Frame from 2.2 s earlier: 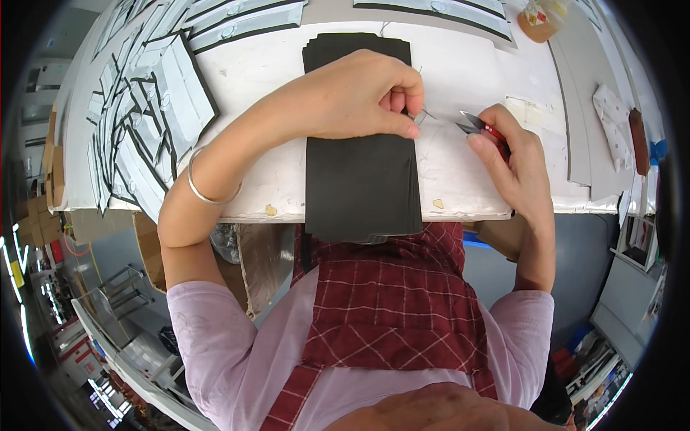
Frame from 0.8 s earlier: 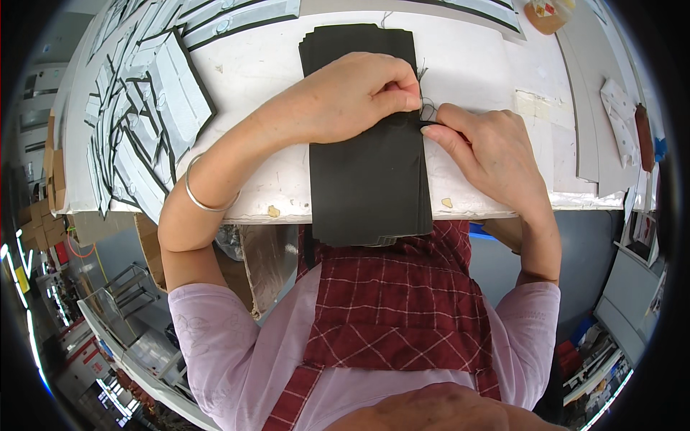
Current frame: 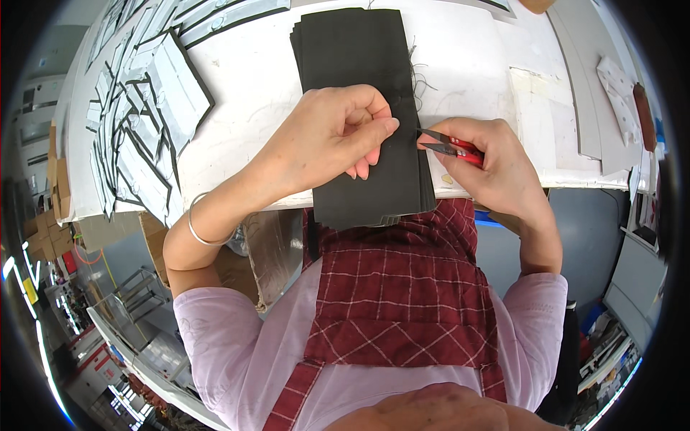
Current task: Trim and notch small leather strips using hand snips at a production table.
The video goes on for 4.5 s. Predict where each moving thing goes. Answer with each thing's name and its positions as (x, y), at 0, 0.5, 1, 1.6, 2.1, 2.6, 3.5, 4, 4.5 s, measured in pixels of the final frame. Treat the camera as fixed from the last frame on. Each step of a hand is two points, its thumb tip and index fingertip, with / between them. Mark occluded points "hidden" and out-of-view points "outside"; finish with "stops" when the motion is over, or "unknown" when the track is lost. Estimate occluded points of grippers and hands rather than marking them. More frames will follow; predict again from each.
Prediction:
red-handled thread snips: (455, 148) (472, 115) (465, 117) (419, 180) (397, 180) (403, 96) (393, 89) (403, 76) (403, 99)
black leather panel with pale backing: (361, 113) (360, 112) (283, 99) (392, 114) (392, 110) (394, 116) stops
left hand: (394, 124)/(385, 137) (406, 133)/(365, 143) (257, 47)/(271, 11) (330, 98)/(336, 84) (345, 104)/(341, 98) (367, 128)/(354, 70) (371, 133)/(356, 67) (352, 103)/(347, 88) (340, 95)/(334, 83)
right hand: (446, 154)/(429, 143) (422, 138)/(452, 129) (416, 131)/(457, 128) (412, 168)/(433, 162) (412, 166)/(430, 165) (395, 112)/(421, 95) (383, 103)/(408, 91) (379, 102)/(405, 84) (388, 123)/(409, 96)

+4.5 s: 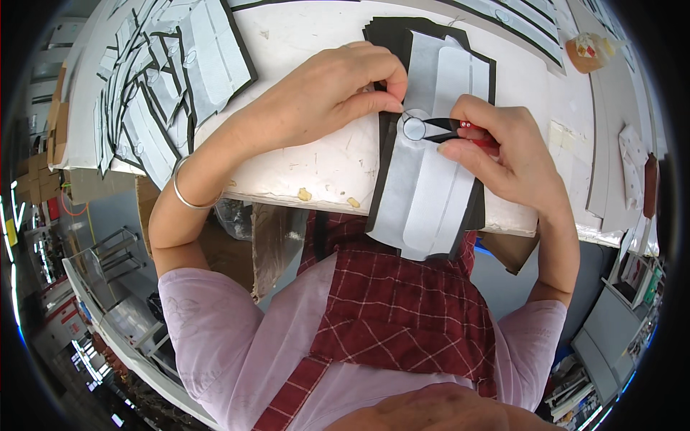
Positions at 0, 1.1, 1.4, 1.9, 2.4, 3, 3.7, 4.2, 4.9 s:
red-handled thread snips: (457, 129) (487, 75) (525, 83) (574, 83) (568, 72) (541, 118) (525, 130) (516, 134) (492, 131)
black leather panel with pale backing: (437, 142) (444, 142) (450, 134) (322, 59) (154, 118) stops
left hand: (395, 107)/(391, 93) (307, 173)/(303, 162) (232, 200)/(229, 179) (258, 69)/(262, 79) (116, 122)/(102, 122) (472, 106)/(474, 97) (454, 112)/(453, 112) (456, 112)/(452, 106) (463, 99)/(451, 97)
right hand: (439, 149)/(460, 127) (456, 98)/(484, 104) (479, 95)/(520, 98) (510, 76)/(553, 98) (535, 64)/(549, 79) (524, 118)/(530, 118) (508, 131)/(518, 135) (499, 139)/(510, 137) (477, 133)/(496, 139)

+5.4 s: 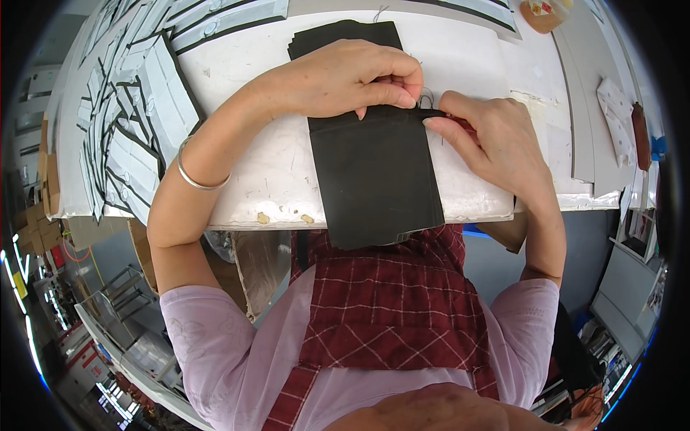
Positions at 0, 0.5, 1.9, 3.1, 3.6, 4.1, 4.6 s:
red-handled thread snips: (446, 116) (446, 114) (465, 138) hidden (401, 197) (377, 195) (376, 195)
black leather panel with pale backing: (369, 131) (372, 131) (362, 126) (397, 89) (360, 128) stops
left hand: (410, 101)/(395, 101) (412, 99)/(400, 99) (429, 155)/(372, 153) (243, 73)/(285, 70) (308, 114)/(311, 102) (319, 115)/(313, 108) (313, 116)/(309, 110)
right hand: (430, 123)/(455, 124) (430, 121)/(455, 124) (439, 145)/(422, 129) (454, 125)/(482, 135) (404, 180)/(424, 177) (389, 176)/(402, 176) (388, 175)/(401, 177)

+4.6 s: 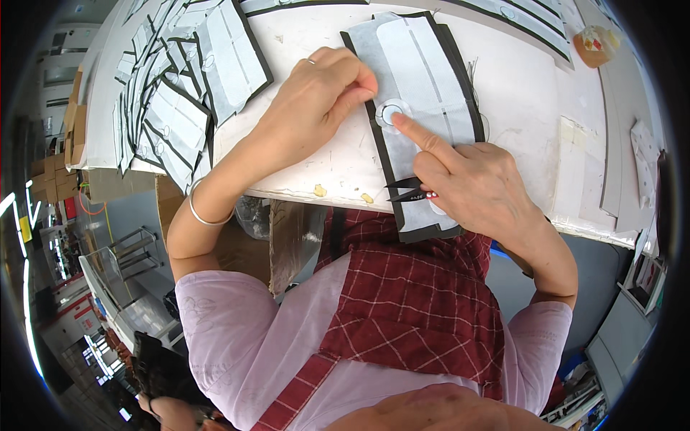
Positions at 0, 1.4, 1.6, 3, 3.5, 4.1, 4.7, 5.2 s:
red-handled thread snips: (419, 190) (384, 186) (371, 178) (454, 173) (434, 190) (429, 204) stops
black leather panel with pale backing: (420, 116) (402, 107) (391, 109) (436, 103) (425, 114) (428, 123) stops
left hand: (371, 100)/(367, 94) (357, 101)/(353, 97) (339, 90)/(332, 95) (415, 109)/(405, 100) (382, 86)/(384, 76) (378, 98)/(374, 86) (390, 108)/(384, 100) (394, 110)/(387, 99)
right hand: (433, 172)/(447, 176) (409, 182)/(423, 174) (387, 180)/(400, 163) (468, 168)/(469, 168) (445, 180)/(451, 177) (441, 187)/(457, 191) stops

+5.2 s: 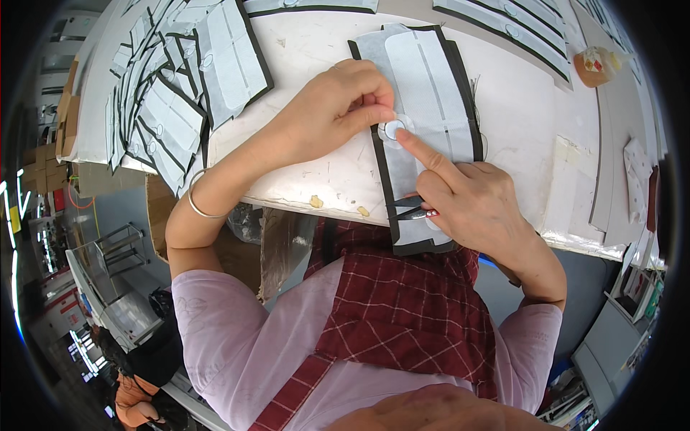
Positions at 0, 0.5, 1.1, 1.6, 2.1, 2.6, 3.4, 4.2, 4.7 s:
red-handled thread snips: (420, 208) (422, 202) (423, 200) (426, 199) (425, 199) (454, 180) (433, 85) (495, 130) (489, 142)
black leather panel with pale backing: (423, 131) (423, 128) (422, 128) (425, 128) (425, 127) (425, 128) (428, 132) (423, 137) (261, 110)
left hand: (387, 115)/(381, 104) (378, 88)/(372, 83) (315, 91)/(309, 83) (365, 128)/(368, 114) (375, 118)/(370, 106) (376, 110)/(372, 102) (383, 104)/(376, 98) (347, 133)/(337, 158) (230, 91)/(207, 120)
right hand: (432, 192)/(448, 197) (432, 191)/(447, 193) (430, 189)/(443, 189) (435, 191)/(445, 189) (432, 191)/(445, 191) (445, 189)/(457, 176) (409, 110)/(447, 102) (457, 144)/(489, 143) (454, 154)/(489, 149)

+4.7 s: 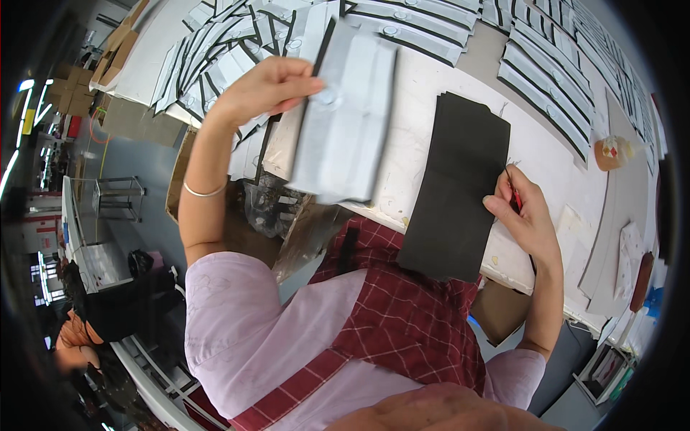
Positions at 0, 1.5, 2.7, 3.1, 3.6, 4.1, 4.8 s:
red-handled thread snips: (514, 195) (528, 211) (517, 214) (504, 204) (507, 231) (511, 220) (513, 207)
black leather panel with pale backing: (458, 185) (444, 187) (473, 192) (465, 183) (468, 191) (460, 180) (458, 171)
left hand: (325, 83)/(293, 98) (479, 191)/(474, 183) (404, 181)/(406, 173) (441, 226)/(434, 217) (469, 219)/(455, 212) (482, 217)/(453, 210) (474, 200)/(453, 196)
right hand: (485, 198)/(512, 201) (516, 213)/(523, 213) (502, 215)/(512, 223) (493, 207)/(507, 219) (496, 230)/(496, 233) (494, 217)/(488, 214) (496, 209)/(500, 210)

